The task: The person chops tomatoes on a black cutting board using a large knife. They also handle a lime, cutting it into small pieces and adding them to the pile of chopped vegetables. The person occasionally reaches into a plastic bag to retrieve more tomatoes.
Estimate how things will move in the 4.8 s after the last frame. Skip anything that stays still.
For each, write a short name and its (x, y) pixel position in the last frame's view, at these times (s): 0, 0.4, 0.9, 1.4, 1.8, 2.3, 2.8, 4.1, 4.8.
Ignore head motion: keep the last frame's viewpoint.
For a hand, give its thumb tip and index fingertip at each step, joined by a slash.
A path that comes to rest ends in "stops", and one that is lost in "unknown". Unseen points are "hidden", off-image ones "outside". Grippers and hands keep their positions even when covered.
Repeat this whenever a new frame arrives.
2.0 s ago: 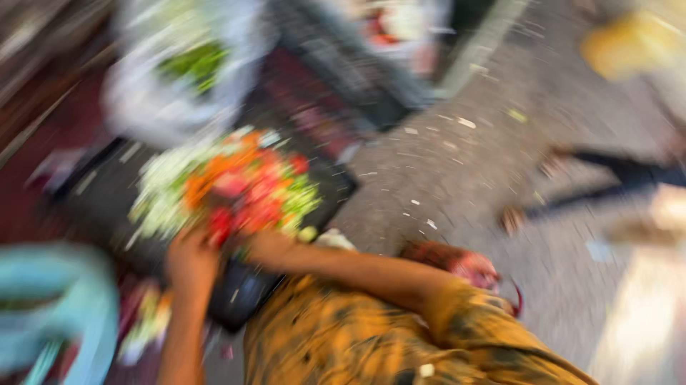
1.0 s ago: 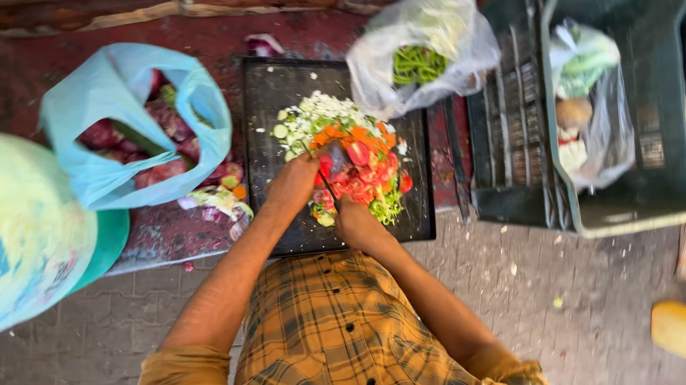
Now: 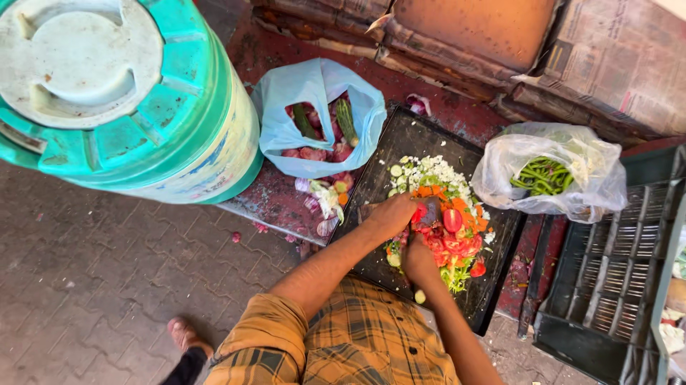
large dark-bladed knife: (411, 230) (411, 219) (410, 226) (408, 233) (405, 232) (400, 233) (402, 236) (399, 214) (413, 221)
left hand: (407, 211)/(409, 210) (403, 210)/(421, 203) (401, 218)/(404, 219) (393, 215)/(398, 215) (395, 213)/(401, 213) (392, 213)/(401, 210) (398, 214)/(403, 217) (400, 214)/(402, 214) (402, 221)/(409, 215)
right hand: (406, 247)/(417, 245) (407, 239)/(417, 237) (404, 263)/(411, 259) (404, 247)/(406, 247) (405, 265)/(409, 264) (399, 254)/(405, 251) (400, 249)/(406, 246) (390, 247)/(392, 243) (412, 252)/(423, 247)

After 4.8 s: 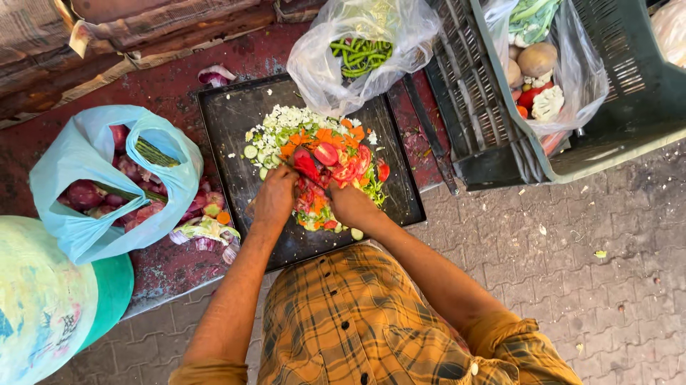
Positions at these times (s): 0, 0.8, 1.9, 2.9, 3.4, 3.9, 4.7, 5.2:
large dark-bladed knife: (309, 178) (312, 189) (305, 186) (316, 183) (322, 182) (305, 184) (313, 202) (306, 195)
red tomato half: (326, 154) (326, 154) (326, 154) (339, 145) (283, 186) (290, 188) (295, 195) (296, 192)
left hand: (296, 188)/(297, 178) (295, 186)/(292, 178) (296, 185)/(297, 179) (341, 156)/(338, 128) (293, 193)/(277, 178) (290, 198)/(287, 180) (285, 189)/(287, 193) (285, 188)/(287, 192)
right hand: (328, 203)/(335, 190) (330, 214)/(330, 202) (318, 211)/(325, 203) (347, 216)/(354, 207) (342, 220)/(350, 209) (326, 216)/(335, 206) (330, 226)/(336, 217) (322, 218)/(325, 207)

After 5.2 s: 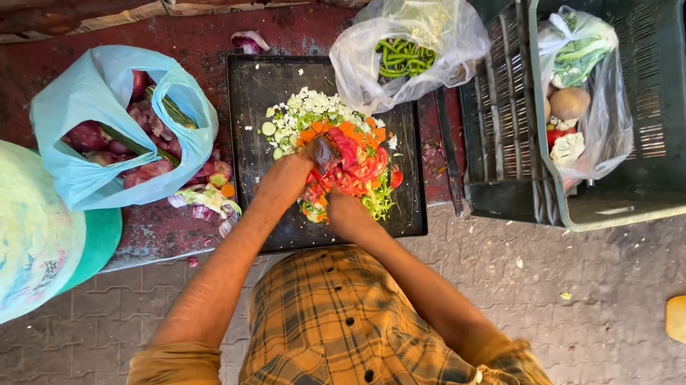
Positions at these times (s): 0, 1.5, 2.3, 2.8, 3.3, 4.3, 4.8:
large dark-bladed knife: (319, 182) (315, 184) (316, 168) (319, 176) (321, 172) (317, 179) (317, 171)

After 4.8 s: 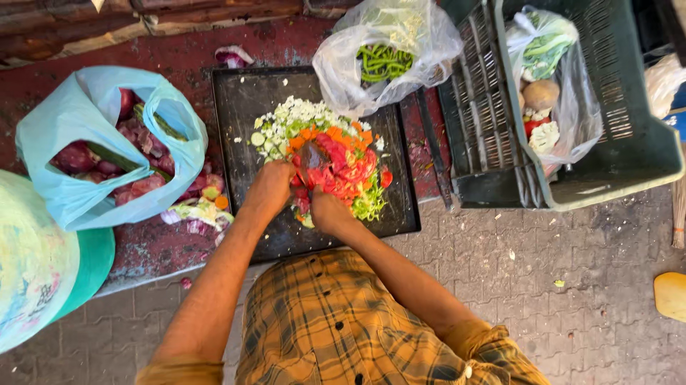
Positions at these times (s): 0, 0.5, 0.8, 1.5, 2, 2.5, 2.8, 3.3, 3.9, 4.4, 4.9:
red tomato half: (297, 182) (296, 183) (296, 183) (296, 185) (299, 182) (300, 185) (299, 186) (298, 190) (295, 188) (296, 196) (295, 193)
right hand: (318, 204)/(321, 194) (311, 203)/(315, 198) (314, 207)/(319, 201) (308, 210)/(315, 204) (323, 213)/(334, 207) (326, 223)/(333, 214) (329, 222)/(332, 213) (317, 216)/(323, 207) (315, 214)/(323, 208) (310, 213)/(318, 206) (315, 218)/(324, 210)

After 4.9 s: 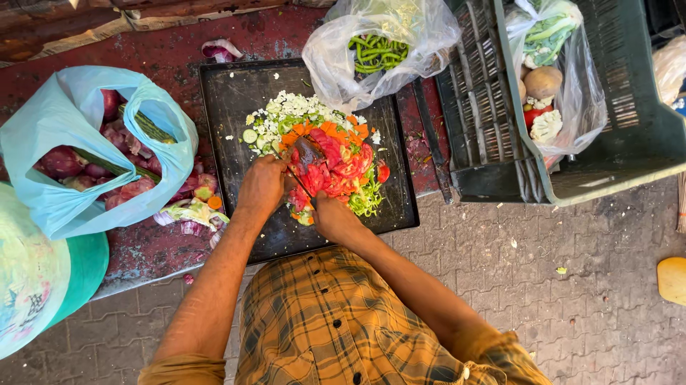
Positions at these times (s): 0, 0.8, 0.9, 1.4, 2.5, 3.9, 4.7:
large dark-bladed knife: (298, 181) (333, 162) (339, 161) (336, 180) (363, 175) outside (677, 98)
clear plastic bag of mixed vegetables: (555, 81) (555, 81) (555, 81) (555, 81) (555, 81) (528, 110) (492, 122)
left hand: (279, 172)/(285, 164) (310, 195)/(315, 190) (333, 206)/(338, 198) (284, 222)/(278, 205) (341, 220)/(341, 209) (537, 214)/(529, 217) (459, 161)/(457, 153)
right hand: (315, 212)/(323, 204) (347, 197)/(355, 191) (353, 191)/(363, 182) (345, 204)/(353, 200) (372, 208)/(380, 199) outside (670, 151)/(658, 141)

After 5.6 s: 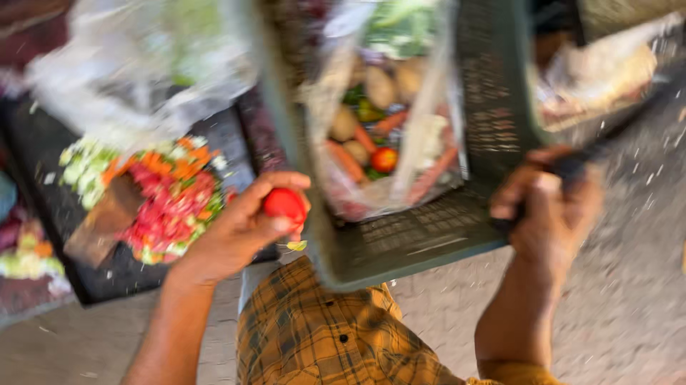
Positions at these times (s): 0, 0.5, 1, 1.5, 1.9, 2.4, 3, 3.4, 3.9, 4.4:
large dark-bladed knife: (600, 141) (172, 219) (139, 197) (150, 221) (171, 223) (209, 200) (169, 200) (168, 209) (174, 207) (166, 206)
small whole red tomato: (284, 206) (132, 223) (135, 208) (132, 211) (127, 210) (141, 219) (141, 210) (140, 212) (134, 216) (133, 215)
left hand: (282, 220)/(295, 192) (143, 228)/(123, 216) (143, 212)/(132, 207) (142, 214)/(129, 213) (136, 214)/(123, 213) (153, 225)/(135, 210) (135, 208)/(140, 202) (133, 211)/(139, 207) (124, 212)/(134, 206) (136, 218)/(130, 206)
right hand: (542, 174)/(535, 164) (189, 276)/(204, 263) (166, 235)/(177, 224) (175, 257)/(188, 243) (181, 243)/(192, 232) (224, 237)/(239, 229) (193, 234)/(207, 221) (189, 232)/(200, 222) (195, 228)/(203, 221) (195, 240)/(204, 228)

